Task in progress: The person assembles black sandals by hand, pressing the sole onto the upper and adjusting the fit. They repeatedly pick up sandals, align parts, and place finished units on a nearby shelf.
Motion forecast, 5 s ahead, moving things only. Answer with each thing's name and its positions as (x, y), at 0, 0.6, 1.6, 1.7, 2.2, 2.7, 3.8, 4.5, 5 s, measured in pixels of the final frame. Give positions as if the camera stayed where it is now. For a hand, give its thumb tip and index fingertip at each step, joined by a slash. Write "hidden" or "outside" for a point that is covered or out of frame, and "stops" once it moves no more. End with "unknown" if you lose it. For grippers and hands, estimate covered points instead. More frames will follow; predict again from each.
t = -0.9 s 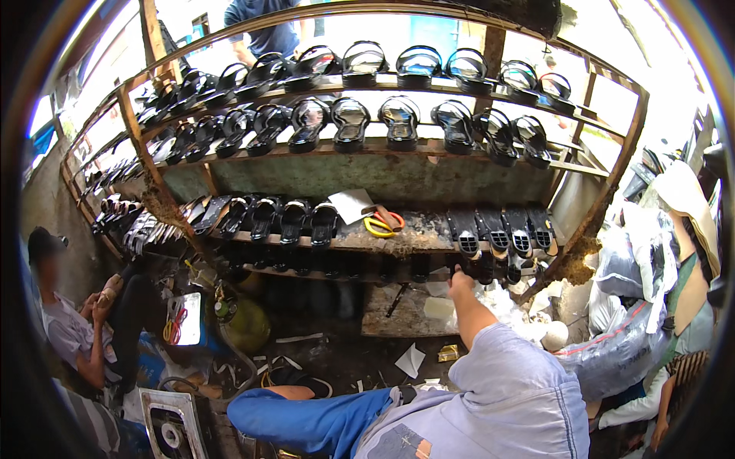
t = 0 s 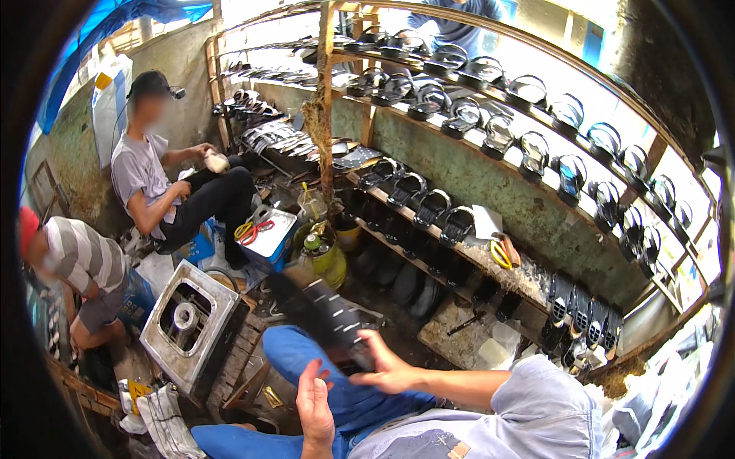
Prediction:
black strap sandal upper with tan underside: (342, 335) (332, 368) (320, 339) (277, 304) (186, 295) (227, 372) (181, 417) (307, 425) (301, 422)
black rubber sole: (294, 301) (164, 344) (152, 311) (150, 338) (369, 402) (366, 405) (340, 406) (174, 310) (148, 305)
left hand: (318, 381)/(315, 365) (185, 373)/(168, 366) (167, 307)/(159, 299) (171, 349)/(175, 344) (358, 419)/(347, 407) (248, 404)/(216, 391) (206, 455)/(196, 446) (257, 427)/(266, 415) (245, 433)/(252, 414)
right hand: (352, 380)/(350, 337) (352, 402)/(346, 383) (324, 311)/(315, 300) (296, 277)/(290, 265) (200, 280)/(199, 265) (235, 353)/(220, 334) (370, 387)/(354, 384) (190, 310)/(171, 294) (169, 316)/(161, 294)

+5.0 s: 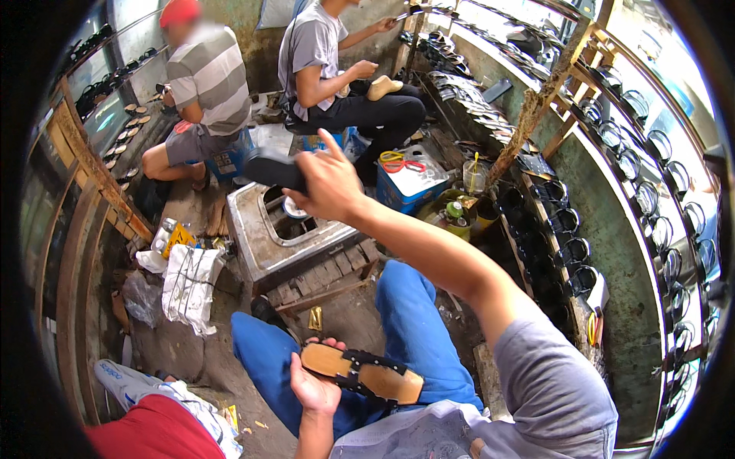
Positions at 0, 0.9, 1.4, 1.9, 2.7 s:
black strap sandal upper with tan underside: (361, 373) (354, 364) (364, 366) (339, 344) (342, 338)
black rubber sole: (281, 173) (402, 365) (422, 336) (380, 378) (383, 377)
left hand: (291, 352)/(315, 339) (289, 339)/(331, 321) (291, 338)/(337, 321) (296, 349)/(352, 329) (343, 357)/(356, 332)
right hand: (294, 197)/(302, 170) (404, 357)/(392, 343) (422, 329)/(413, 315) (383, 374)/(372, 365) (382, 375)/(372, 367)

